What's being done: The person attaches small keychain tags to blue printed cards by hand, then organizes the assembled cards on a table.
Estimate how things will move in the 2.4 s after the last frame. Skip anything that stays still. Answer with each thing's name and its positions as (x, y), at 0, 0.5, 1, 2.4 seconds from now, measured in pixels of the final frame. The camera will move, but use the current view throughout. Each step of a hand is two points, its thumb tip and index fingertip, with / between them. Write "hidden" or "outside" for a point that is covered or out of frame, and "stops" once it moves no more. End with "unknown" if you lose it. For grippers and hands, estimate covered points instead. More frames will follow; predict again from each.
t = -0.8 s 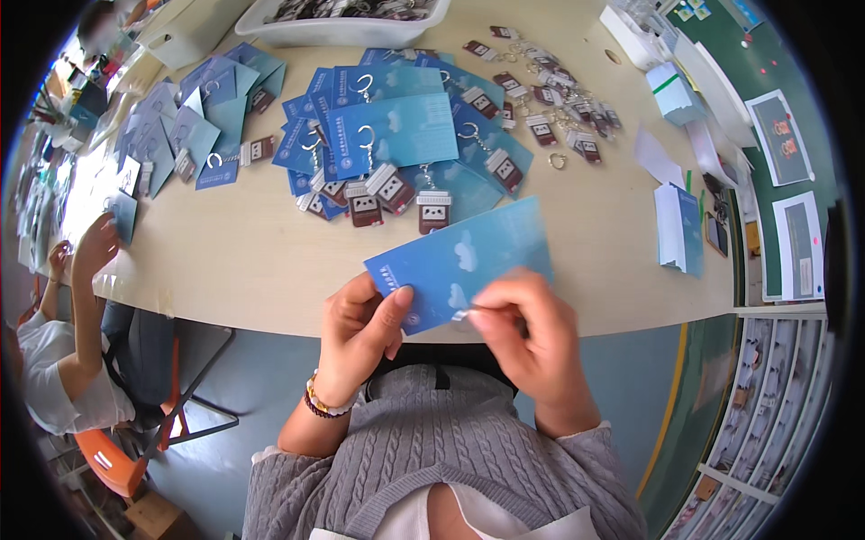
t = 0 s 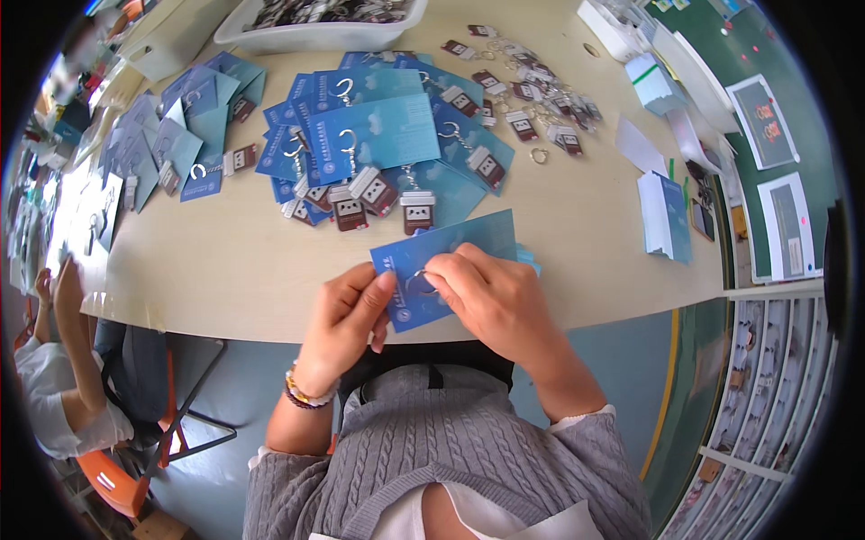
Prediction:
blue printed card: (446, 262) (375, 91) stops
keychain with brown and white tag: (427, 279) (391, 131) stops
metal key ring: (539, 155) (536, 158) (600, 162) hidden
left hand: (386, 271)/(397, 292) (293, 118)/(291, 121) (397, 270)/(387, 276) (387, 260)/(371, 277)
right hand: (440, 277)/(445, 269) (544, 162)/(544, 156) (602, 166)/(597, 164) (578, 127)/(578, 123)

